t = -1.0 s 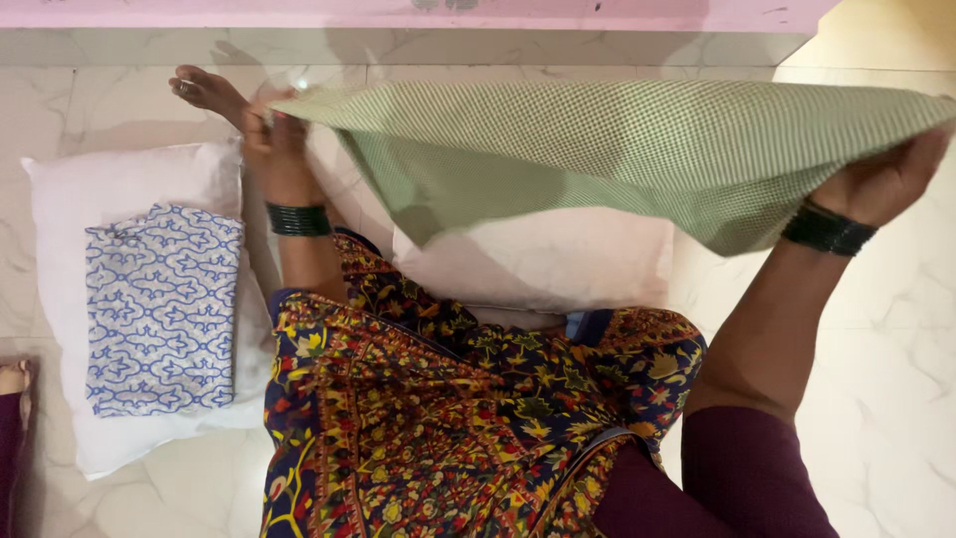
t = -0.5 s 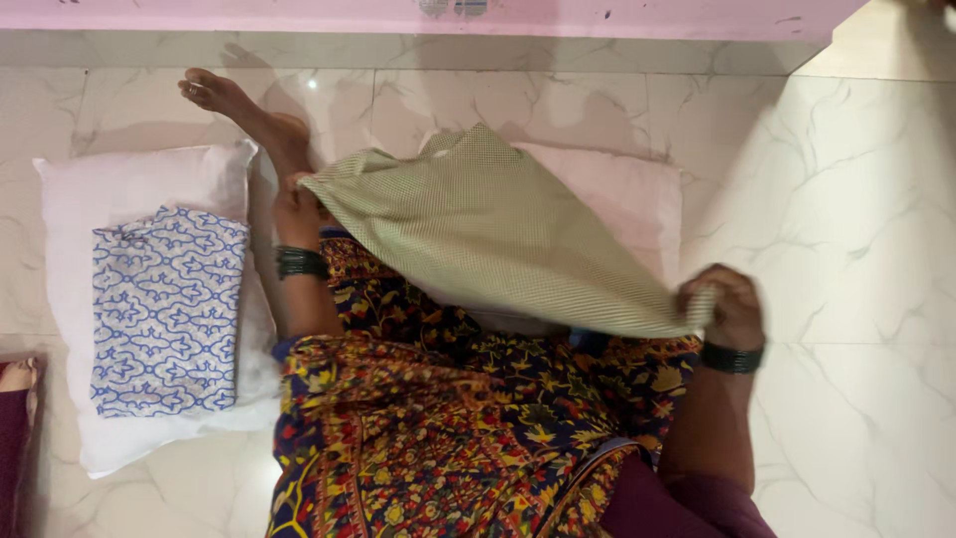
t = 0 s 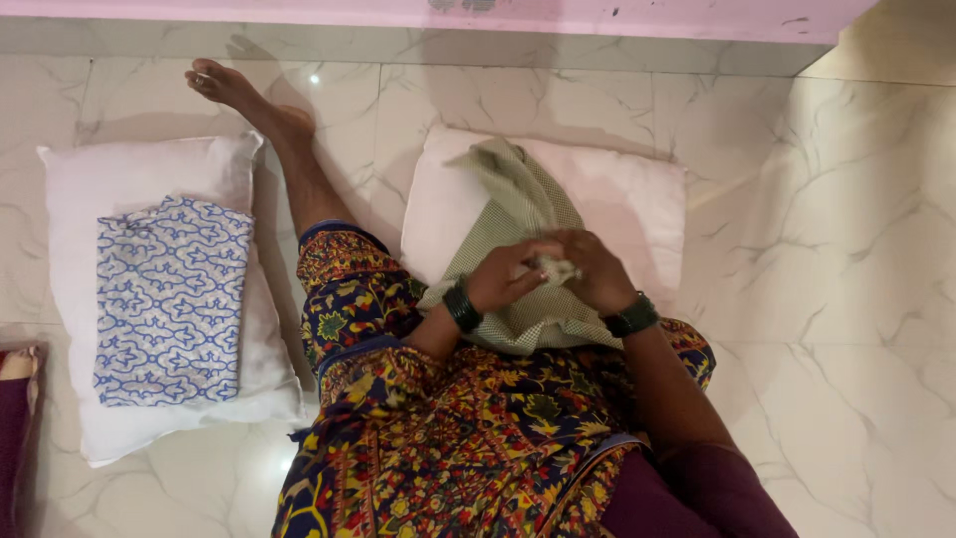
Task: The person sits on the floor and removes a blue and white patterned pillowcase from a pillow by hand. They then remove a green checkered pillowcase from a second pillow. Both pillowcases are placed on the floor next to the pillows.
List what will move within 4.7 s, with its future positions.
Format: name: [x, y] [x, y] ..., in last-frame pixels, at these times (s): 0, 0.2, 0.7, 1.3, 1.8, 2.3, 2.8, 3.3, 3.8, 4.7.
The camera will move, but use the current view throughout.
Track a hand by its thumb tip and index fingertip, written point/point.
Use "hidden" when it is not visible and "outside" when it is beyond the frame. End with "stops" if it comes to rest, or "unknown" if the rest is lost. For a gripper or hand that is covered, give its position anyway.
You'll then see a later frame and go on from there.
green checkered pillowcase: [515, 247] [554, 270] [648, 271] [444, 202] [394, 204] [395, 205] [389, 206] [387, 202] stops
bare pale pink pillow: [575, 212] [575, 212] [575, 212] [575, 212] [575, 212] [587, 225] [690, 254] [697, 243] [698, 225] [692, 255]
left hand: [546, 276]/[556, 250] [523, 305]/[506, 244] [423, 275]/[421, 265] [210, 117]/[154, 83] [495, 261]/[473, 230] [437, 218]/[438, 227] [449, 244]/[450, 243] [482, 271]/[473, 240] [544, 272]/[529, 240] [530, 255]/[523, 259]
right hand: [559, 276]/[558, 232] [628, 242]/[626, 230] [909, 256]/[897, 250] [669, 148]/[664, 142] [545, 260]/[547, 239] [552, 283]/[556, 235] [684, 301]/[683, 270] [645, 213]/[679, 175] [633, 223]/[690, 185] [575, 295]/[580, 275]

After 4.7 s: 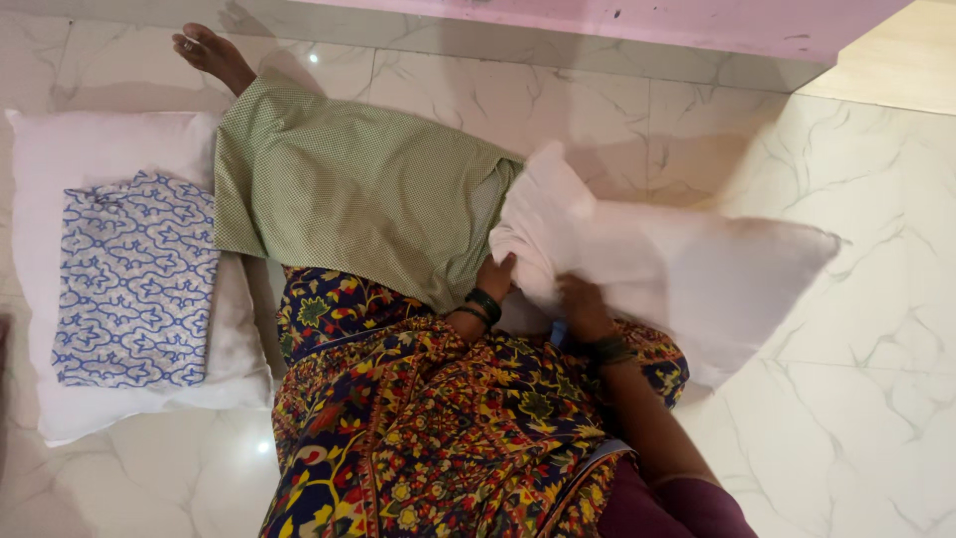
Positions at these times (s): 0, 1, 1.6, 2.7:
bare pale pink pillow: [657, 269] [617, 245] [638, 260] [670, 244]
left hand: [513, 254]/[506, 257] [502, 264]/[504, 276] [515, 268]/[523, 290] [495, 250]/[488, 241]
right hand: [555, 297]/[560, 277] [585, 185]/[637, 134] [600, 263]/[622, 262] [649, 250]/[688, 216]

